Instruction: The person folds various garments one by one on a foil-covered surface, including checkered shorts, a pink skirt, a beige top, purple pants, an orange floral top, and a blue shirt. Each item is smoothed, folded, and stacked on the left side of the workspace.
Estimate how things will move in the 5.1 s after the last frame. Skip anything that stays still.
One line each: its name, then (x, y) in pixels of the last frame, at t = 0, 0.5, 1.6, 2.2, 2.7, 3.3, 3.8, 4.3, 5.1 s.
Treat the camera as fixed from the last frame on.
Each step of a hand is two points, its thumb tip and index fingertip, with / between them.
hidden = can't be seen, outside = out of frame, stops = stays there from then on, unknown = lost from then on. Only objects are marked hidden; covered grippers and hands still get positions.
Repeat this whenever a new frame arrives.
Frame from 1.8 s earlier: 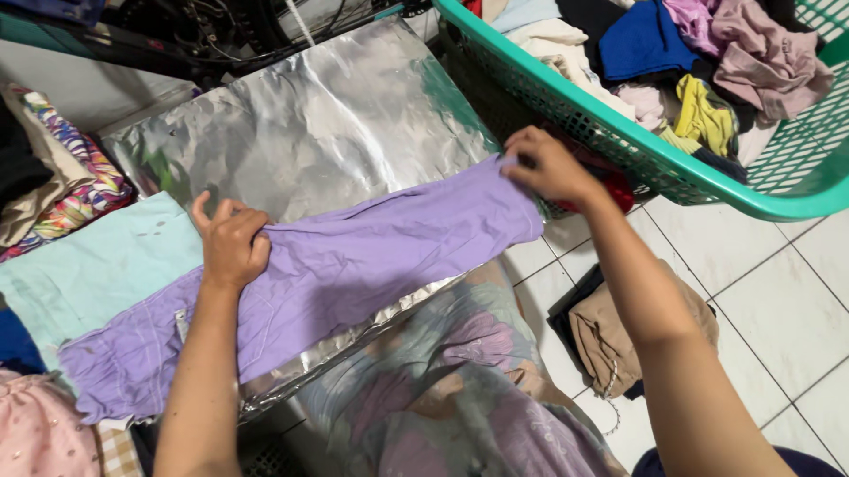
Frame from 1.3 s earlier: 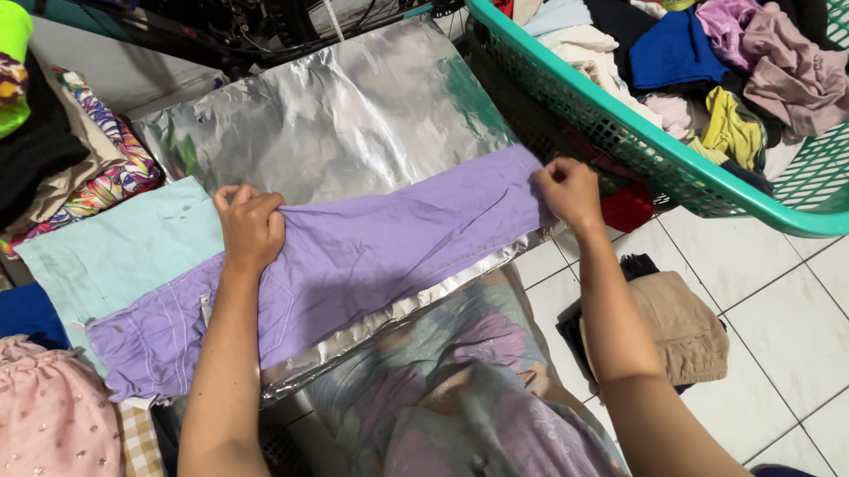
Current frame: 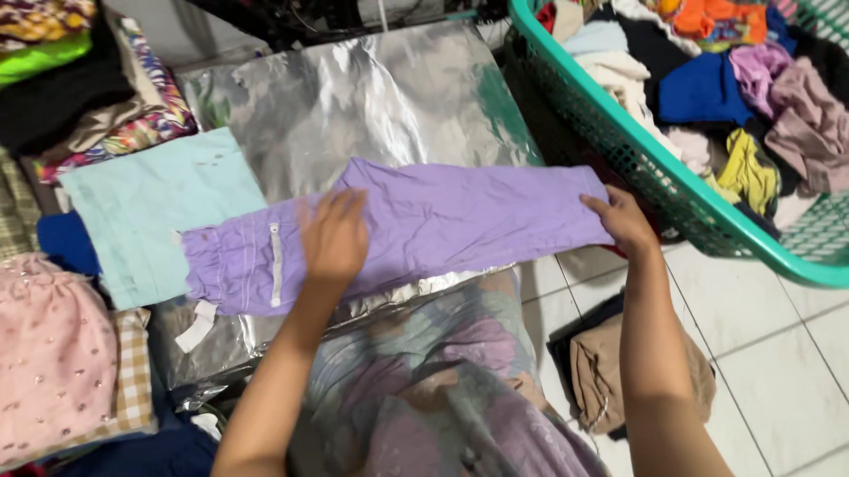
purple pants: (398, 228) (413, 221) (315, 242) (320, 245) (253, 268) (209, 334) outside outside outside
left hand: (360, 223)/(360, 196) (463, 217)/(429, 161) (374, 233)/(371, 203) (351, 269)/(341, 241) (306, 323)/(301, 308) outside outside outside outside
right hand: (590, 195)/(585, 193) (619, 162)/(602, 151) (379, 247)/(365, 212) (387, 238)/(384, 184) (212, 306)/(193, 257) (256, 299)/(212, 287) outside outside (493, 178)/(501, 149)

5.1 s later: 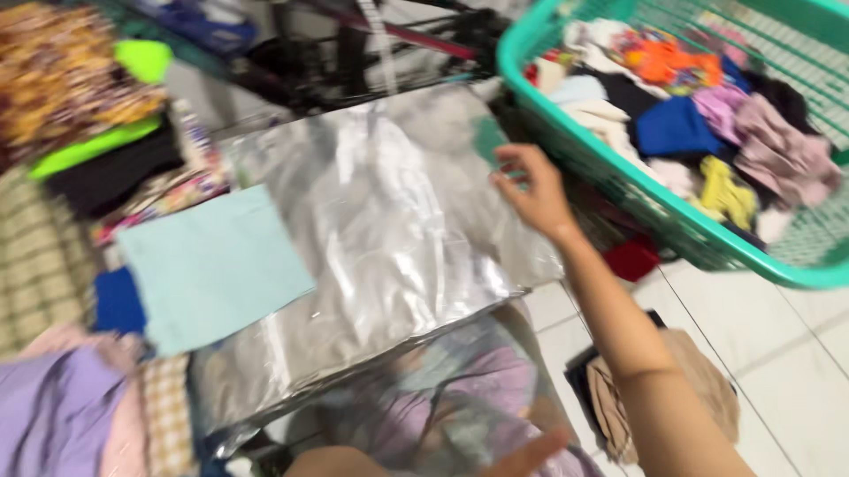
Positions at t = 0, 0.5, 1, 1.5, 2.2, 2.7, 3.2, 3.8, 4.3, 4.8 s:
orange floral top: (667, 61) (667, 61) (678, 50) (555, 124) (377, 308) (361, 242) (365, 200) (358, 208) (358, 201) (368, 188)
left hand: (480, 452)/(488, 426) (536, 215)/(531, 222) (550, 220)/(542, 191) (470, 192)/(478, 181) (361, 267)/(374, 261) (193, 195)/(172, 190) outside/(85, 41) (307, 150)/(262, 106) (346, 246)/(349, 244) (356, 184)/(351, 145)
right hand: (493, 178)/(497, 154) (676, 98)/(681, 98) (635, 73)/(646, 73) (457, 241)/(452, 232) (407, 261)/(403, 205) (502, 82)/(488, 53) (550, 9)/outside (426, 128)/(437, 76) (414, 238)/(413, 231) (397, 176)/(392, 174)

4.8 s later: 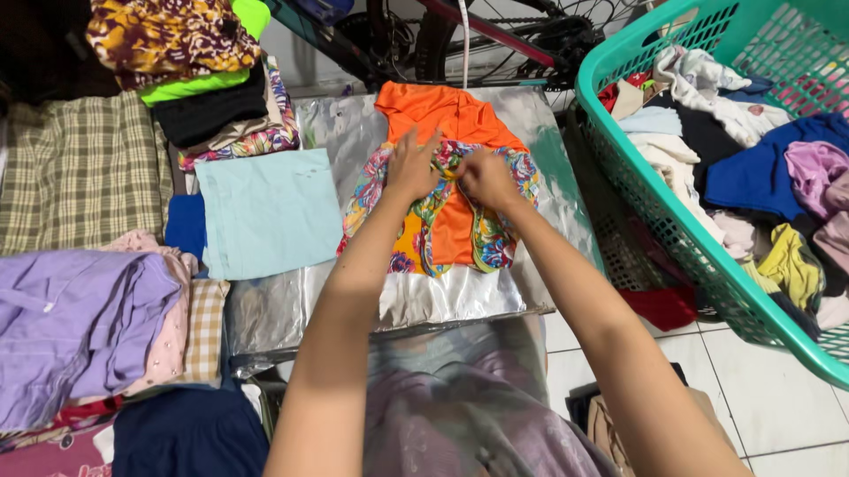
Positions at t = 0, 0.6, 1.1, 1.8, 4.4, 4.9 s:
orange floral top: (444, 179) (448, 181) (447, 176) (422, 155) hidden (558, 121)
left hand: (429, 172)/(434, 133) (450, 165)/(447, 170) (439, 77)/(444, 85) (413, 181)/(406, 185) unknown
right hand: (470, 173)/(465, 169) (460, 182)/(464, 181) (465, 175)/(460, 176) (482, 172)/(481, 164) unknown

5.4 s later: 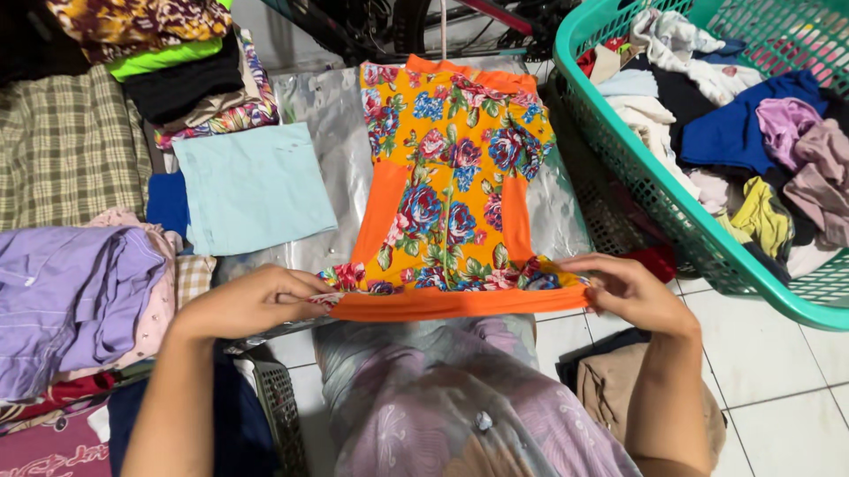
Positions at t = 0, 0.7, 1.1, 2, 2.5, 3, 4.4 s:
orange floral top: (448, 199) (454, 159) (457, 143) (458, 97) (390, 142) (399, 103) (444, 190)
left hand: (316, 315)/(326, 314) (368, 101)/(357, 81) (393, 182)/(380, 182) unknown
right hand: (592, 298)/(566, 274) (570, 119)/(569, 106) (534, 195)/(541, 201) (668, 36)/(670, 47) (416, 213)/(402, 216) (629, 24)/(576, 30) (551, 251)/(551, 231)

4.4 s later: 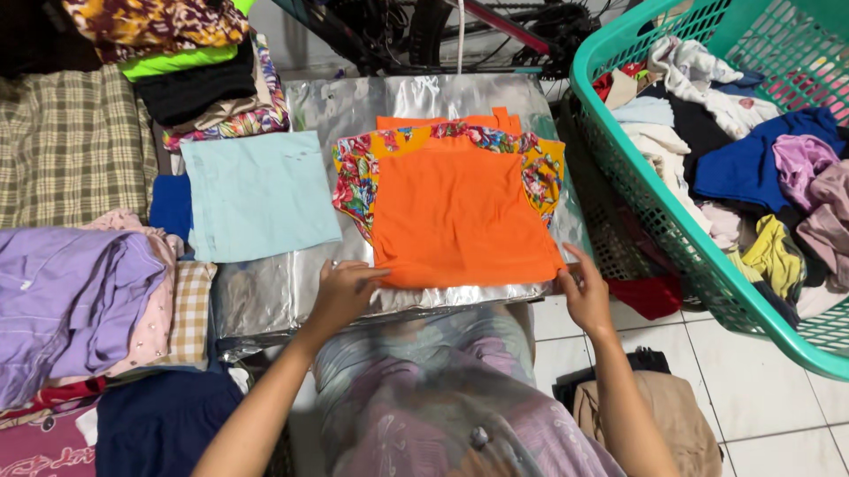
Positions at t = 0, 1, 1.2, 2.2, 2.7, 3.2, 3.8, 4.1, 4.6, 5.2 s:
orange floral top: (455, 205) (464, 209) (454, 205) (416, 202) (417, 209) (374, 168) (302, 192) (300, 199) (296, 195) (262, 168)
left hand: (377, 285)/(385, 271) (390, 160)/(386, 153) (401, 162)/(383, 134) (369, 178)/(391, 183) (396, 223)/(373, 208) (369, 224)/(379, 197) (225, 204)/(204, 185) (207, 197)/(192, 192) (231, 177)/(195, 148) (327, 191)/(283, 157)
right hand: (560, 272)/(561, 251) (547, 172)/(552, 172) (549, 186)/(571, 176) (382, 240)/(381, 215) (433, 222)/(462, 193) (346, 169)/(330, 131) (327, 184)/(328, 163) (326, 171)/(328, 164) (334, 158)/(347, 135) (494, 204)/(499, 179)

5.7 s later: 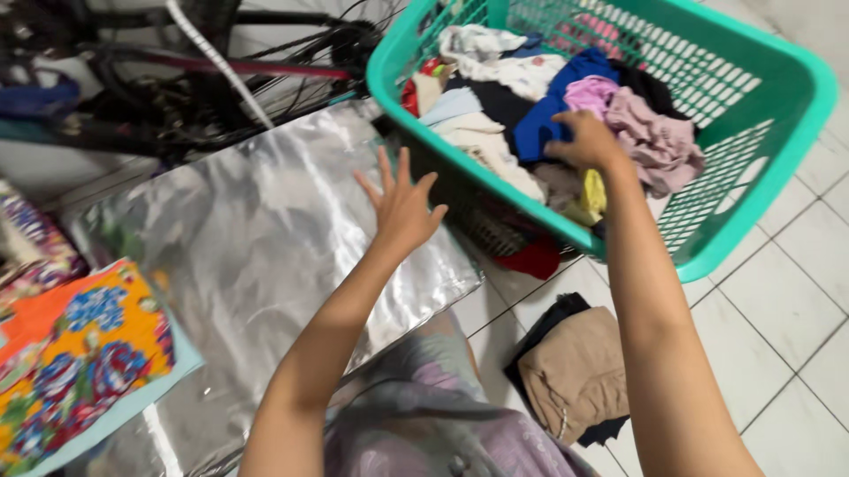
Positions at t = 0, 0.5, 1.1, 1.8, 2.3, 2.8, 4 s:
blue shirt: (547, 119) (539, 122) (506, 106) (295, 116) (310, 245) (192, 120) (325, 250)
left hand: (445, 212)/(435, 177) (513, 151)/(515, 119) (533, 85)/(535, 61) (290, 86)/(291, 67) (91, 176)/(94, 190) outside (238, 364)/(228, 375)
right hand: (545, 155)/(552, 119) (540, 162)/(545, 132) (518, 130)/(525, 98) (367, 169)/(380, 128) (346, 203)/(352, 201) (397, 115)/(383, 105) (432, 237)/(444, 238)

